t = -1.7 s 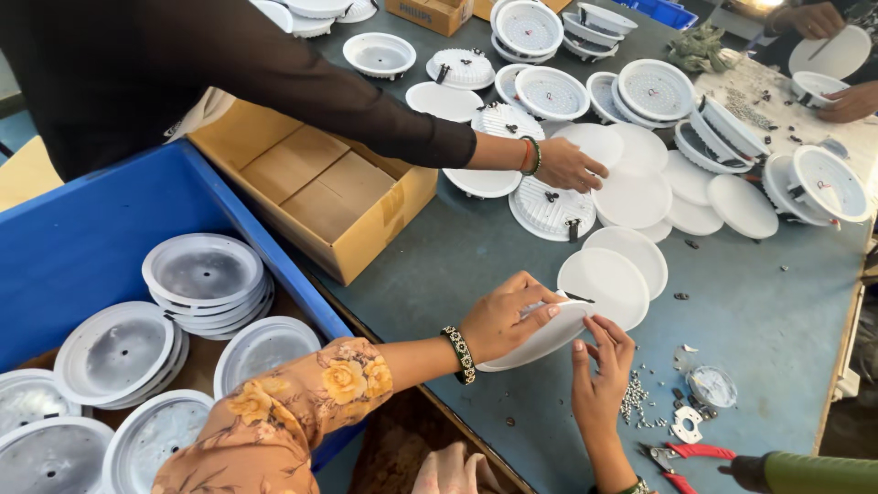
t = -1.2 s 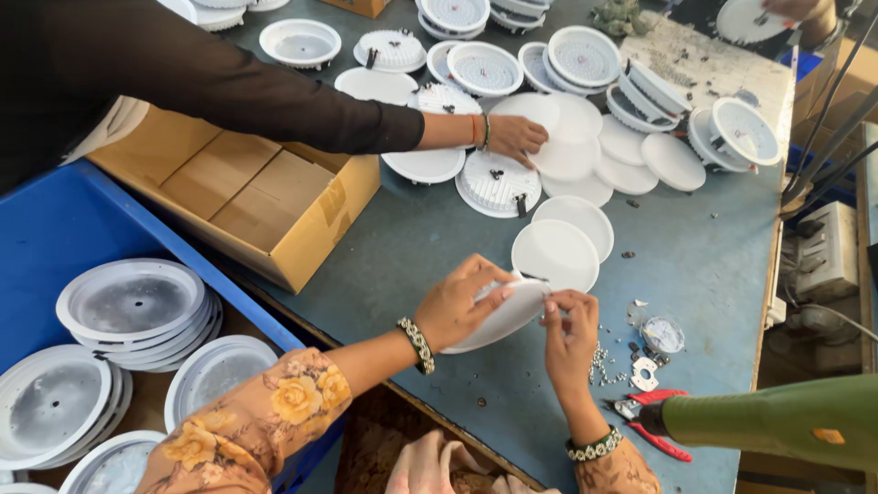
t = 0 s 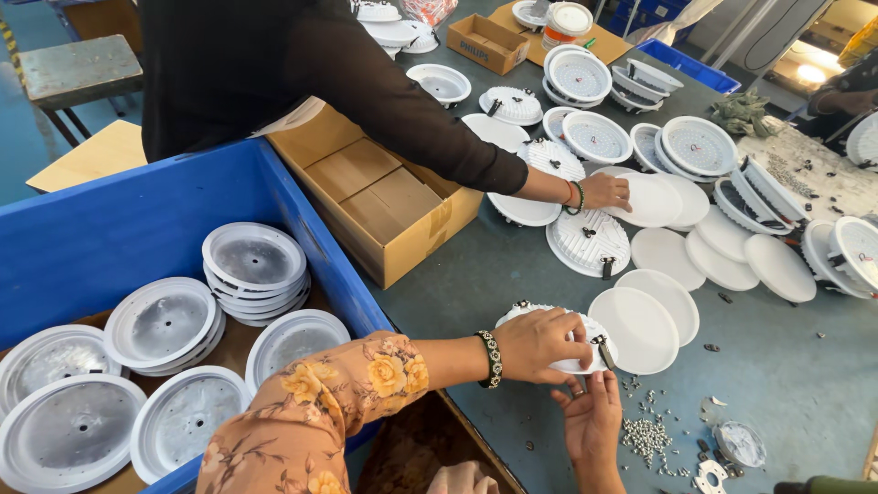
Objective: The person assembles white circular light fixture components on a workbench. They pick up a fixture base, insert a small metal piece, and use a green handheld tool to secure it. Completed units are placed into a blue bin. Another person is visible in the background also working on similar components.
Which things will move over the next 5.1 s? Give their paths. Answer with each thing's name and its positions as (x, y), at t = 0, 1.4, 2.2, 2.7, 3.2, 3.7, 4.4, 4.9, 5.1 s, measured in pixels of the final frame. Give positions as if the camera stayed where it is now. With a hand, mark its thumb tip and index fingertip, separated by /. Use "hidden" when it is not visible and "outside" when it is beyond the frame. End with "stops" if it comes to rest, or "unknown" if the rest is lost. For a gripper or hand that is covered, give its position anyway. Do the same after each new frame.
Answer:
white round light fixture with black clips: (560, 339) (591, 343) (559, 340) (551, 337) (579, 321) (579, 323) (575, 335) (565, 334) (587, 348)
left hand: (569, 380)/(577, 365) (580, 369)/(582, 354) (582, 323)/(584, 308) (579, 313)/(575, 302) (583, 327)/(578, 316) (589, 332)/(592, 319) (578, 329)/(582, 318) (572, 316)/(578, 306) (584, 342)/(599, 326)
right hand: (601, 375)/(594, 361) (609, 363)/(599, 363) (573, 353)/(603, 323) (566, 347)/(596, 313) (583, 341)/(606, 321) (576, 357)/(606, 329) (586, 362)/(597, 342) (605, 371)/(618, 355) (609, 369)/(614, 359)

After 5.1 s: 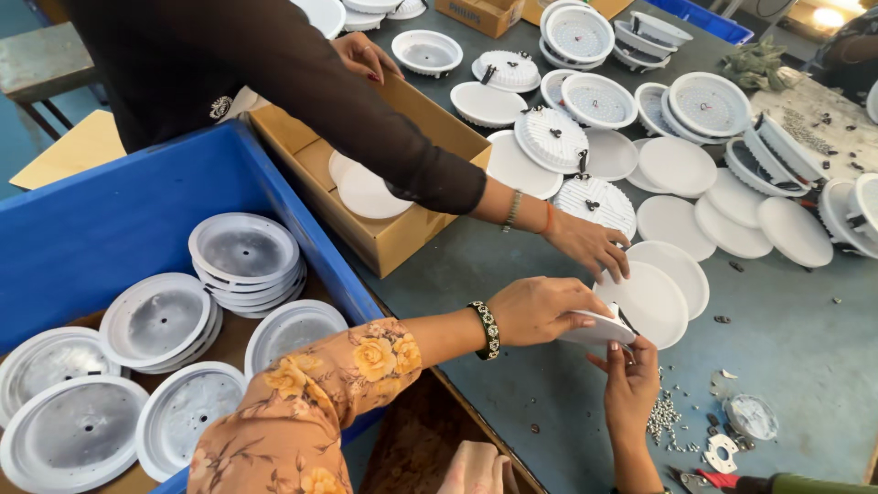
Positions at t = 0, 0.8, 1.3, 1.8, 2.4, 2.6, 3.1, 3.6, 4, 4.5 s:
white round light fixture with black clips: (593, 325) (584, 341) (572, 337) (580, 338) (562, 335) (552, 345) (559, 372) (563, 379) (515, 312) (561, 376)
left hand: (589, 321)/(605, 304) (581, 326)/(578, 281) (550, 325)/(527, 295) (566, 334)/(546, 306) (511, 341)/(499, 313) (525, 396)/(511, 333) (525, 371)/(535, 350) (527, 379)/(543, 362) (489, 327)/(494, 312) (525, 395)/(510, 321)
right hand: (616, 344)/(621, 334) (603, 346)/(612, 312) (595, 350)/(604, 316) (607, 349)/(614, 319) (562, 378)/(560, 342) (531, 397)/(549, 343) (560, 415)/(588, 369) (591, 386)/(584, 380) (623, 397)/(632, 343) (573, 407)/(597, 368)

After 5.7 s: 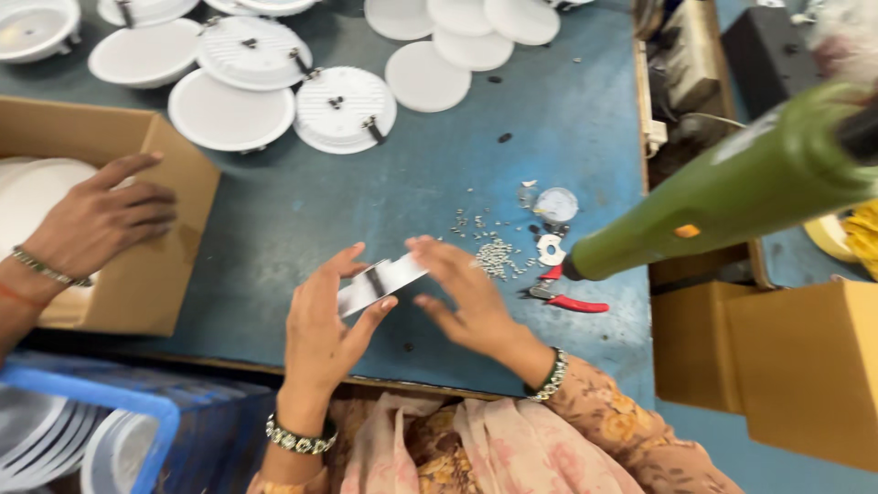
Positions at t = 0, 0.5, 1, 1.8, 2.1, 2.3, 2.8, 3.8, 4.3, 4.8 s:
white round light fixture with black clips: (383, 281) (351, 274) (349, 276) (373, 281) (363, 283) (361, 280) (352, 273) (347, 284) (297, 273) (262, 236)
left hand: (390, 294)/(361, 252) (357, 274)/(358, 249) (365, 270)/(364, 249) (379, 269)/(374, 245) (361, 261)/(356, 239) (358, 262)/(352, 241) (348, 255)/(342, 236) (329, 244)/(331, 230) (368, 285)/(361, 269) (294, 272)/(283, 266)
right hand: (415, 302)/(413, 255) (408, 291)/(408, 251) (413, 271)/(412, 246) (417, 261)/(416, 249) (408, 276)/(406, 233) (401, 272)/(399, 233) (402, 236)/(400, 226) (392, 258)/(386, 223) (448, 199)/(449, 184) (444, 182)/(441, 176)

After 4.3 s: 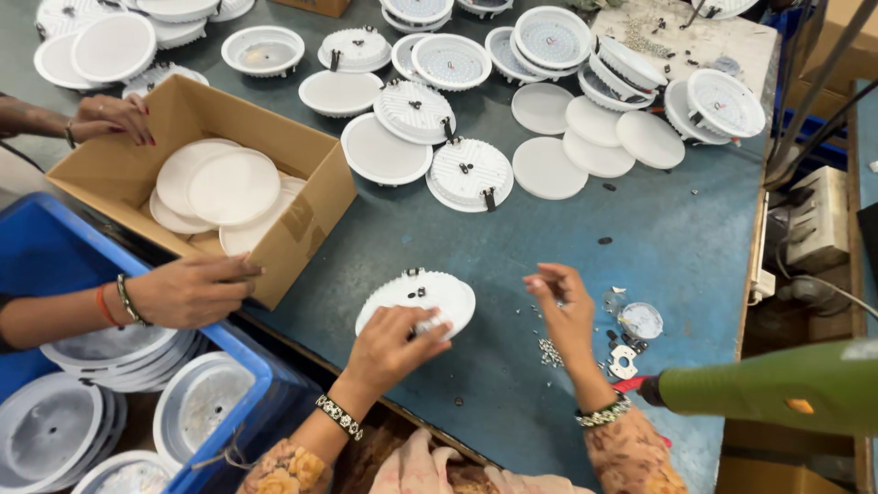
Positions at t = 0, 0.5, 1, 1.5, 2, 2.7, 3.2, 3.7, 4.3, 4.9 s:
white round light fixture with black clips: (416, 307) (387, 263) (402, 288) (358, 245) stops
stack of white diffuser discs: (650, 140) (650, 140) (650, 140) (650, 138) (583, 133) (541, 145) (546, 151) (543, 140) (315, 126) (257, 230)
pair of white diffuser discs: (595, 119) (595, 119) (595, 119) (595, 119) (595, 119) (595, 119) (595, 119) (595, 119) (595, 119) (530, 103)
left hand: (443, 333)/(443, 316) (383, 297)/(377, 289) (364, 325)/(339, 301) (373, 297)/(364, 267) (361, 288)/(354, 268) (363, 324)/(351, 312) (369, 314)/(355, 302) (373, 312)/(358, 302) (374, 308)/(361, 298) (388, 302)/(379, 283)
right hand: (534, 280)/(538, 267) (532, 262)/(531, 256) (646, 166)/(657, 175) (661, 147)/(681, 168) (610, 137)/(642, 155) (553, 154)/(589, 143) (559, 156)/(581, 167) (562, 141)/(568, 135) (365, 107)/(361, 106) (514, 110)/(524, 109)

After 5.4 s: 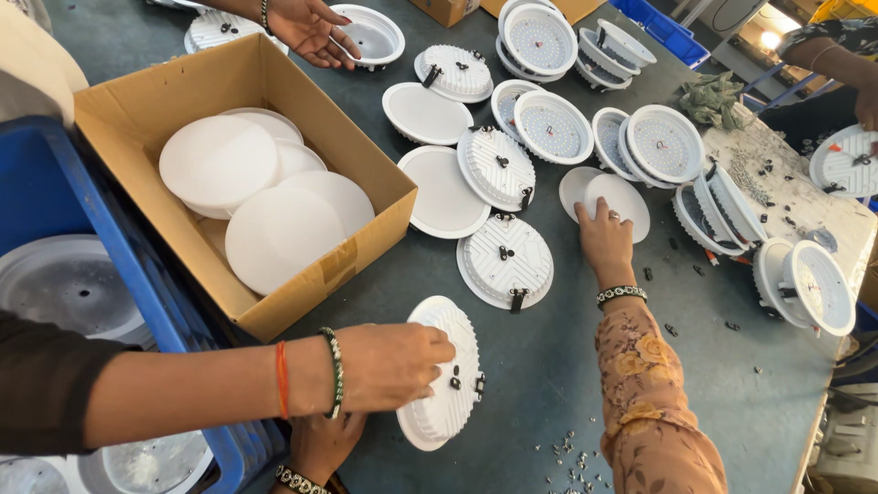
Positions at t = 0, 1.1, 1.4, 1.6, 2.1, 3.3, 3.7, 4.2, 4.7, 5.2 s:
pair of white diffuser discs: (613, 206) (317, 184) (265, 249) stops
left hand: (428, 395)/(422, 375) (384, 372)/(366, 346) (393, 366)/(378, 344) (395, 361)/(375, 332) (391, 359)/(382, 342) stops
right hand: (587, 218)/(575, 196) (425, 152)/(438, 129) (496, 219)/(489, 199) (577, 264)/(560, 247) (641, 368)/(622, 349) (509, 403)/(530, 372) (503, 411)/(521, 380) (498, 413)/(515, 383) (499, 413)/(515, 382) (500, 410)/(520, 416)

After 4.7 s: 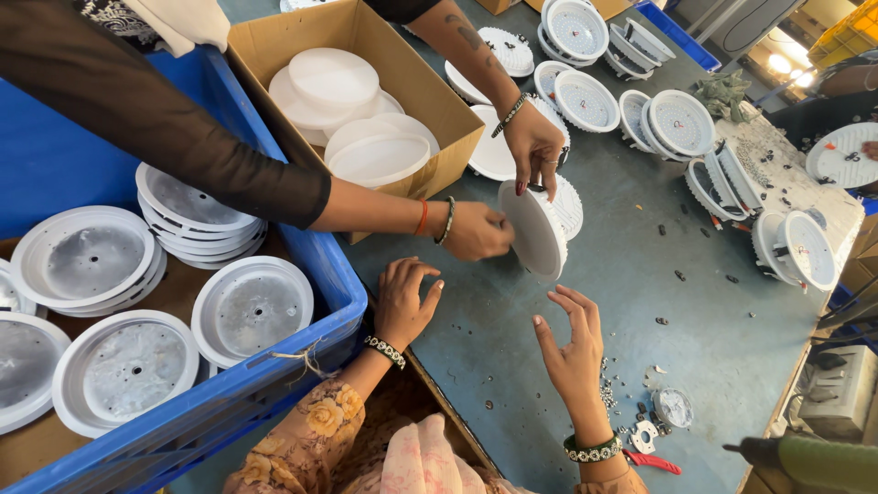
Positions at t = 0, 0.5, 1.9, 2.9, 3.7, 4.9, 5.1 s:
right hand: (536, 318)/(552, 294) (535, 322)/(552, 326) (499, 365)/(506, 367) (442, 416)/(452, 415) (437, 405)/(438, 396) stops

